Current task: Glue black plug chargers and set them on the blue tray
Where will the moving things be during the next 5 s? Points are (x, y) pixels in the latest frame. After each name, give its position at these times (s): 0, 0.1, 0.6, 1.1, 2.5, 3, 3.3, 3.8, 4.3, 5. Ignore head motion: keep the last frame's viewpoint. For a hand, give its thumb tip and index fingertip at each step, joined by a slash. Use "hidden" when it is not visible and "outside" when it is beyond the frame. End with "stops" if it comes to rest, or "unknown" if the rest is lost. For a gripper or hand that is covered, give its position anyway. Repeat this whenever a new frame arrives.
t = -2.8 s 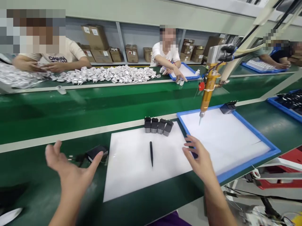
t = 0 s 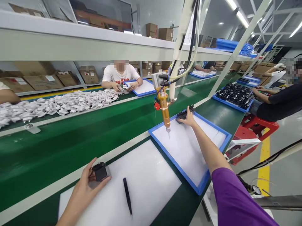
black plug charger: (100, 172) (101, 172) (101, 172) (101, 172) (188, 175) (197, 185) (205, 198) (209, 213) (213, 215) (217, 223)
left hand: (110, 173)/(97, 157) (110, 174)/(97, 157) (111, 173)/(96, 156) (110, 171)/(95, 157) (185, 181)/(182, 164) (194, 196)/(189, 169) (210, 225)/(198, 182) outside/(203, 197) outside/(207, 197) outside/(212, 204)
right hand: (179, 120)/(189, 108) (179, 121)/(191, 110) (181, 119)/(194, 110) (187, 119)/(195, 108) (191, 189)/(196, 173) (202, 197)/(203, 176) (210, 198)/(209, 188) (218, 213)/(213, 203) (221, 220)/(224, 205) unknown

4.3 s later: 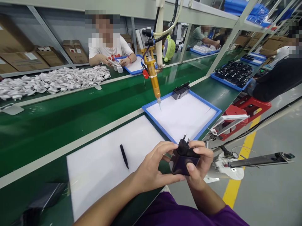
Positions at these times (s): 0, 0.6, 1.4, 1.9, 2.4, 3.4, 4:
black plug charger: (184, 161) (186, 165) (187, 165) (178, 163) (175, 167) (172, 170) (176, 102)
left hand: (184, 181)/(180, 147) (185, 185)/(183, 151) (184, 183)/(184, 152) (171, 168)/(175, 150) (169, 165)/(173, 154) (167, 164)/(172, 159) (147, 155)/(146, 142)

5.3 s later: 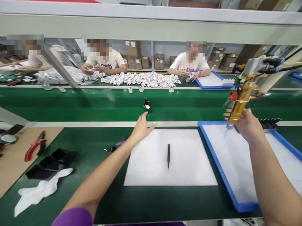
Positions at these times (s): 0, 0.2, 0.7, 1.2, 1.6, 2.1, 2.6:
black plug charger with white insert: (147, 107) (149, 107) (150, 145) (144, 165) (153, 163) (162, 170) (161, 171)
gold glue dispenser: (243, 100) (241, 99) (218, 123) hidden (181, 126) (193, 125) (179, 130)
left hand: (155, 126)/(148, 113) (155, 112)/(144, 102) (152, 148)/(156, 126) (153, 161)/(158, 150) (161, 162)/(161, 149) (167, 167)/(168, 152) (171, 168)/(169, 156)
right hand: (245, 108)/(235, 110) (227, 114)/(225, 108) (212, 119)/(206, 115) (190, 121)/(179, 117) (175, 119)/(169, 117) (179, 117)/(175, 124) (176, 118)/(169, 118)

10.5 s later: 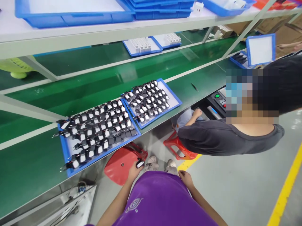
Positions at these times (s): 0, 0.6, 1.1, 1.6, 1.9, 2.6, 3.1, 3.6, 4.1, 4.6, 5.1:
black plug charger with white insert: (140, 164) (164, 146) (161, 148) (161, 139) (164, 132) (168, 126) (166, 126) (164, 129) (163, 132) (161, 132) (158, 132)
black tweezers: hidden (182, 150) (179, 153) (177, 140) (178, 131) (179, 122) (176, 122) (173, 126) hidden hidden hidden
left hand: (143, 163)/(142, 161) (165, 149)/(163, 141) (163, 151)/(161, 146) (163, 143)/(162, 138) (166, 136)/(166, 131) (170, 128)/(169, 125) (169, 129)/(167, 125) (167, 132)/(165, 129) (166, 134)/(165, 132) (167, 133)/(163, 128) (163, 133)/(160, 129)
right hand: (176, 168)/(177, 166) (174, 147)/(171, 147) (170, 147)/(170, 151) (170, 134)/(169, 141) (173, 125)/(170, 132) (175, 117)/(173, 124) (172, 118)/(170, 124) (169, 121)/(168, 128) (165, 125)/(166, 132) (171, 126)/(170, 131) (166, 142)/(166, 141)

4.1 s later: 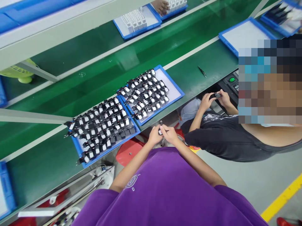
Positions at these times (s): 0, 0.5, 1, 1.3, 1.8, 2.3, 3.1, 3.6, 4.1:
left hand: (163, 134)/(163, 131) (164, 133)/(161, 127) (160, 133)/(158, 127) (162, 137)/(161, 130) (161, 135)/(162, 128) (161, 134)/(161, 127) (160, 134)/(159, 126) stops
right hand: (160, 127)/(162, 133) (169, 125)/(169, 130) (165, 140)/(165, 137) (162, 131)/(163, 129) (162, 131)/(160, 128) (161, 130)/(159, 127) (160, 131)/(159, 128) (159, 130)/(158, 127) (158, 130)/(155, 125)

